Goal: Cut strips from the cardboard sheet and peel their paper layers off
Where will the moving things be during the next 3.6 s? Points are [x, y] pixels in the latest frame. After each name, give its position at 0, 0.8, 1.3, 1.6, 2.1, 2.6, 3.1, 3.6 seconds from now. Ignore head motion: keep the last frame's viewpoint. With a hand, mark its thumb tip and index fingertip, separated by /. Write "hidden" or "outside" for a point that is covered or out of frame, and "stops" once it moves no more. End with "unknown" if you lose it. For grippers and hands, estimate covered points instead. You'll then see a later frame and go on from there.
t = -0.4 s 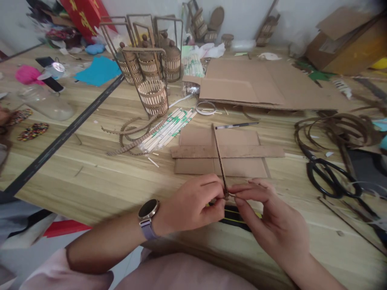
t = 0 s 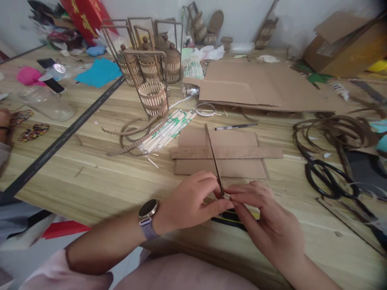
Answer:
narrow cardboard strip: [215, 160] [230, 158] [227, 163] [228, 164] [224, 162] [226, 162] stops
left hand: [231, 203]/[219, 204] [228, 195]/[220, 202] [228, 198]/[225, 206] [227, 199]/[224, 207] [228, 197]/[219, 202] [228, 197]/[221, 203] [226, 197]/[219, 209] [230, 199]/[224, 208]
right hand: [235, 199]/[231, 202] [236, 198]/[232, 198] [234, 198]/[229, 197] [236, 198]/[232, 198] [234, 199]/[230, 199] [240, 198]/[237, 198] [233, 197]/[229, 198] [240, 196]/[238, 198]

